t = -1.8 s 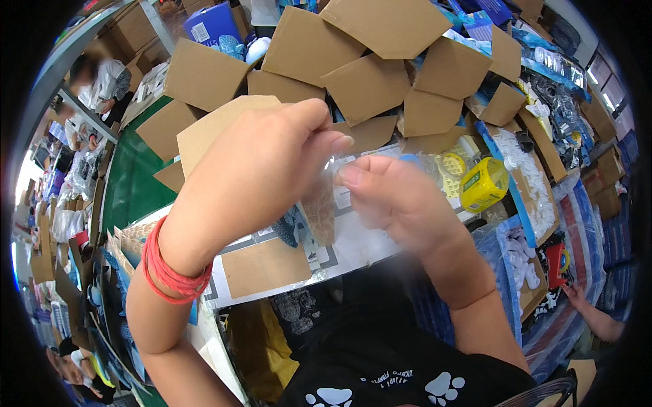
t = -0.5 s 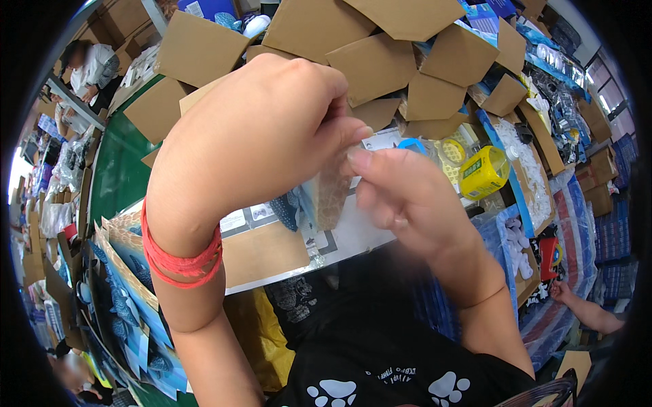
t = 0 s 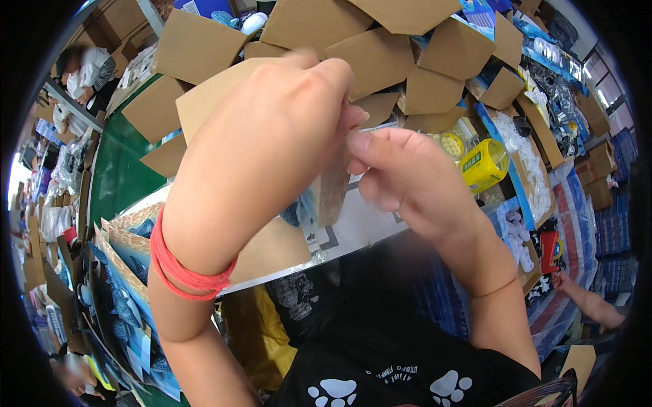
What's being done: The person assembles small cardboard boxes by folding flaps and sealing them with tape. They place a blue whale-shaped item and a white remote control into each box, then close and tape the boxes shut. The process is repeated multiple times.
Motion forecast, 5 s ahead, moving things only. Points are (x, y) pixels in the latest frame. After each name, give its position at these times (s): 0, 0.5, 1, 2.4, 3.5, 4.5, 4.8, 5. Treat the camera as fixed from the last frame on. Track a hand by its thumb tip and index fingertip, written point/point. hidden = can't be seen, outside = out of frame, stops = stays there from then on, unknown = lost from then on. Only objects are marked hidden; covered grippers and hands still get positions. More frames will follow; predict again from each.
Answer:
cardboard insert with blue whale toy: (304, 188) (298, 184) (294, 177) (294, 142) (298, 182) (295, 177) (296, 171) (303, 167)
strip of clear tape: (351, 137) (371, 129) (347, 138) hidden hidden hidden hidden hidden
left hand: (346, 111)/(333, 83) (366, 98)/(356, 97) (351, 107)/(341, 103) (287, 259)/(265, 242) (267, 175)/(269, 165) (338, 213)/(325, 147) (323, 192)/(326, 141) (328, 195)/(322, 149)
right hand: (359, 140)/(348, 162) (380, 133)/(370, 135) (355, 151)/(391, 125) (362, 98)/(354, 77) (349, 176)/(373, 156) (297, 197)/(353, 162) (318, 207)/(353, 154) (445, 193)/(443, 187)

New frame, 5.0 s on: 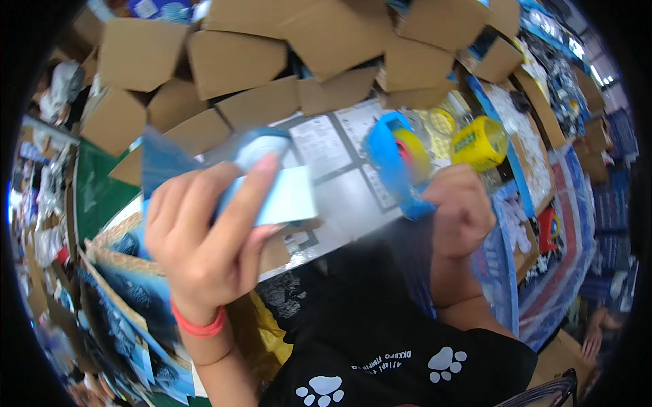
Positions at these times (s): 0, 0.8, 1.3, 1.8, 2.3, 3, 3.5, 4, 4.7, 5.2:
cardboard insert with blue whale toy: (244, 188) (276, 199) (278, 200) (248, 205) (235, 213) (237, 202) (250, 195) (278, 177) (275, 200) (254, 193)
strip of clear tape: hidden hidden (432, 210) (447, 191) (303, 196) (312, 193) (287, 190) hidden hidden hidden
strip of clear tape: hidden hidden hidden hidden hidden hidden hidden hidden (430, 198) (446, 225)
left hand: (281, 218)/(266, 160) (249, 220)/(237, 163) (245, 222)/(230, 167) (279, 221)/(246, 163) (276, 226)/(232, 180) (269, 232)/(261, 191) (265, 220)/(267, 168) (257, 183)/(258, 137) (250, 184)/(259, 139) (261, 178)/(222, 136)
right hand: (433, 195)/(432, 187) (429, 192)/(429, 192) (436, 213)/(433, 218) (455, 203)/(460, 202) (296, 210)/(343, 186) (304, 198)/(332, 201) (300, 168)/(314, 209) (441, 195)/(435, 189) (438, 193)/(436, 198) (445, 216)/(450, 212)

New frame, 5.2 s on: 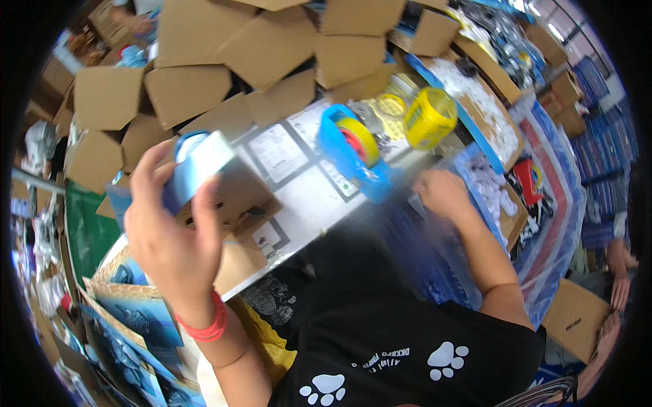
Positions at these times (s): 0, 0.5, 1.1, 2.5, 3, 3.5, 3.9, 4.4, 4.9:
cardboard insert with blue whale toy: (204, 188) (191, 173) (192, 178) (204, 169) (206, 236) (196, 209) (211, 222) (215, 216) (224, 211)
strip of clear tape: (416, 201) (281, 164) (245, 148) hidden hidden hidden hidden hidden hidden
left hand: (208, 176)/(173, 146) (218, 165)/(188, 149) (227, 161)/(193, 148) (198, 144)/(197, 119) (160, 265)/(134, 237) (198, 235)/(181, 234) (229, 231)/(210, 226) (240, 231)/(220, 237) (241, 229)/(237, 211)
right hand: (412, 193)/(418, 189) (283, 162)/(301, 161) (231, 143)/(266, 153) (253, 143)/(229, 103) (248, 162)/(209, 151) (518, 398)/(494, 363) (531, 251)/(514, 252) (465, 201)/(461, 182) (487, 204)/(493, 192)

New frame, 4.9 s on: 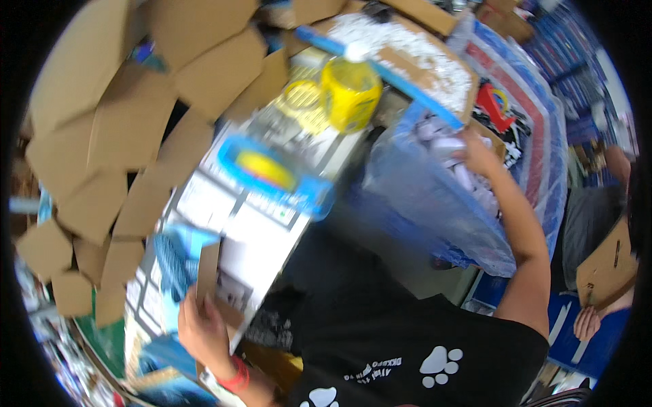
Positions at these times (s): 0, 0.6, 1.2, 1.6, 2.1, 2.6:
white remote control: (448, 149) (330, 329) (300, 300) (300, 296) (265, 311) (232, 338)
white plastic tie: hidden hidden hidden (441, 47) (257, 320) (259, 352)
left hand: (204, 300)/(193, 286) (313, 347)/(301, 273) (299, 304)/(277, 268) (299, 307)/(307, 296) (278, 318)/(285, 306) (263, 354)/(258, 349)
right hand: (455, 155)/(458, 138) (362, 327)/(326, 317) (429, 64)/(432, 62) (444, 49)/(446, 47) (274, 322)/(251, 331) (271, 365)/(234, 351)

